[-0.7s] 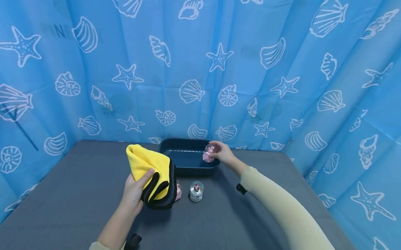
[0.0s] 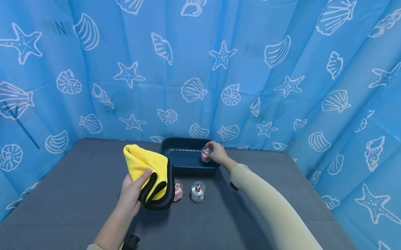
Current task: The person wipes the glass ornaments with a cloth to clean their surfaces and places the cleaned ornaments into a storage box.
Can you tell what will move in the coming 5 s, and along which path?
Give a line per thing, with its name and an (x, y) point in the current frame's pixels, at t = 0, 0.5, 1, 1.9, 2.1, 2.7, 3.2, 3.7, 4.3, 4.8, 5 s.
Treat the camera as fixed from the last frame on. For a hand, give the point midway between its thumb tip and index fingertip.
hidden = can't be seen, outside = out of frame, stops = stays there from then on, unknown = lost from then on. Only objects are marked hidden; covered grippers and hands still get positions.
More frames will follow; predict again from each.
yellow cloth with black trim: (150, 176) (147, 176) (146, 176) (141, 174) (141, 175) (139, 175) (139, 175) (141, 176) (142, 176) (152, 178) (155, 177)
white-based glass snow globe with red figure: (198, 192) (198, 192) (198, 192) (198, 192) (198, 192) (198, 192) (198, 192) (198, 192) (199, 191) (203, 185) (204, 183)
left hand: (152, 167) (150, 167) (148, 166) (143, 165) (142, 165) (141, 166) (142, 165) (143, 166) (145, 166) (151, 167) (153, 166)
right hand: (209, 152) (211, 151) (220, 148) (220, 163) (217, 168) (207, 179) (204, 188) (201, 193) (202, 193) (205, 185) (205, 183)

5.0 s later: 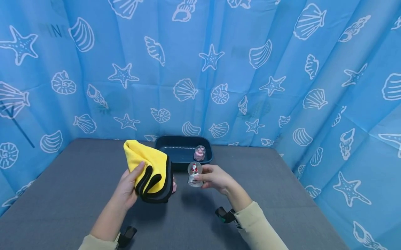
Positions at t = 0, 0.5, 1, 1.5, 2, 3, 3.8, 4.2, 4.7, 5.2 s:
yellow cloth with black trim: (150, 170) (158, 169) (167, 168) (174, 167) (169, 164) (173, 169) (174, 171) stops
white-based glass snow globe with red figure: (195, 174) (194, 168) (188, 166) (187, 172) (182, 165) (187, 170) (188, 171) (186, 175) (187, 173) (189, 168)
left hand: (148, 160) (155, 159) (169, 162) (180, 163) (174, 161) (178, 164) (178, 163) (176, 165) (171, 162) (176, 164)
right hand: (197, 175) (195, 168) (191, 163) (186, 168) (185, 162) (186, 172) (188, 172) (186, 177) (190, 172) (192, 166)

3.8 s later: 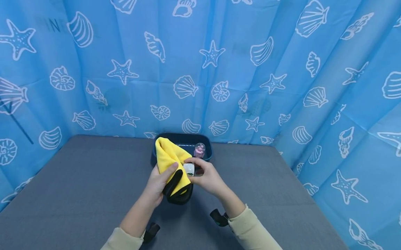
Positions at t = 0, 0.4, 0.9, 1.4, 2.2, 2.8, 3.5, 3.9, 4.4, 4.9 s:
yellow cloth with black trim: (174, 169) (172, 171) (170, 172) (171, 170) (176, 177) (170, 172) (174, 173) (171, 171) (175, 169) (175, 171)
white-based glass snow globe with red figure: (188, 169) (186, 173) (187, 171) (189, 166) (191, 176) (190, 175) (192, 162) (198, 161) (192, 165) (189, 169)
left hand: (178, 161) (177, 162) (171, 160) (176, 161) (184, 168) (173, 162) (179, 165) (175, 163) (181, 163) (181, 163)
right hand: (188, 170) (186, 174) (190, 170) (192, 163) (190, 173) (193, 168) (196, 161) (204, 153) (196, 160) (189, 165)

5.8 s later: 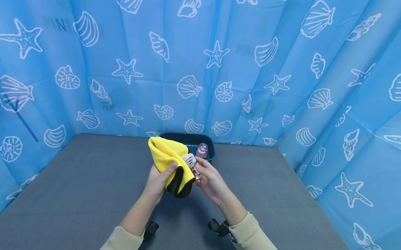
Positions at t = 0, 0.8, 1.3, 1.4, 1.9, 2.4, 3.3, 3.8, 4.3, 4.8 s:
yellow cloth with black trim: (172, 165) (173, 168) (173, 165) (176, 167) (174, 168) (171, 166) (172, 167) (169, 164) (178, 152) (176, 144)
white-based glass snow globe with red figure: (192, 166) (191, 171) (194, 166) (193, 167) (189, 168) (192, 168) (189, 170) (191, 167) (197, 153) (193, 148)
left hand: (177, 158) (178, 162) (180, 160) (183, 161) (179, 161) (175, 158) (176, 159) (171, 154) (182, 147) (183, 139)
right hand: (197, 161) (192, 166) (195, 167) (194, 168) (189, 169) (193, 169) (187, 169) (192, 166) (198, 150) (193, 147)

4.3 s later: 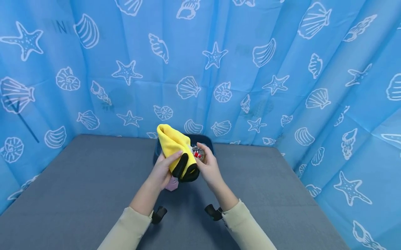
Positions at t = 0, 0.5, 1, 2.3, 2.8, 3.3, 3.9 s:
yellow cloth with black trim: (177, 152) (175, 144) (175, 146) (180, 147) (180, 147) (178, 145) (182, 148)
left hand: (182, 147) (182, 139) (178, 138) (184, 141) (184, 141) (183, 140) (186, 142)
right hand: (197, 150) (192, 147) (194, 146) (201, 139) (204, 140) stops

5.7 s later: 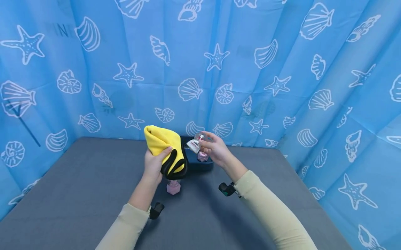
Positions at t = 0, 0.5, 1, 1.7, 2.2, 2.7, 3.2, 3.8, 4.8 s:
yellow cloth with black trim: (166, 151) (154, 151) (150, 152) (148, 153) (145, 151) (142, 153) (136, 154) stops
white-based glass snow globe with red figure: (196, 143) (193, 148) (187, 151) stops
left hand: (171, 145) (158, 144) (153, 144) (151, 145) (148, 143) (144, 143) (138, 144) stops
right hand: (204, 137) (196, 143) (191, 148) (192, 149) (199, 143) (209, 145) (204, 154) (195, 164) (181, 176)

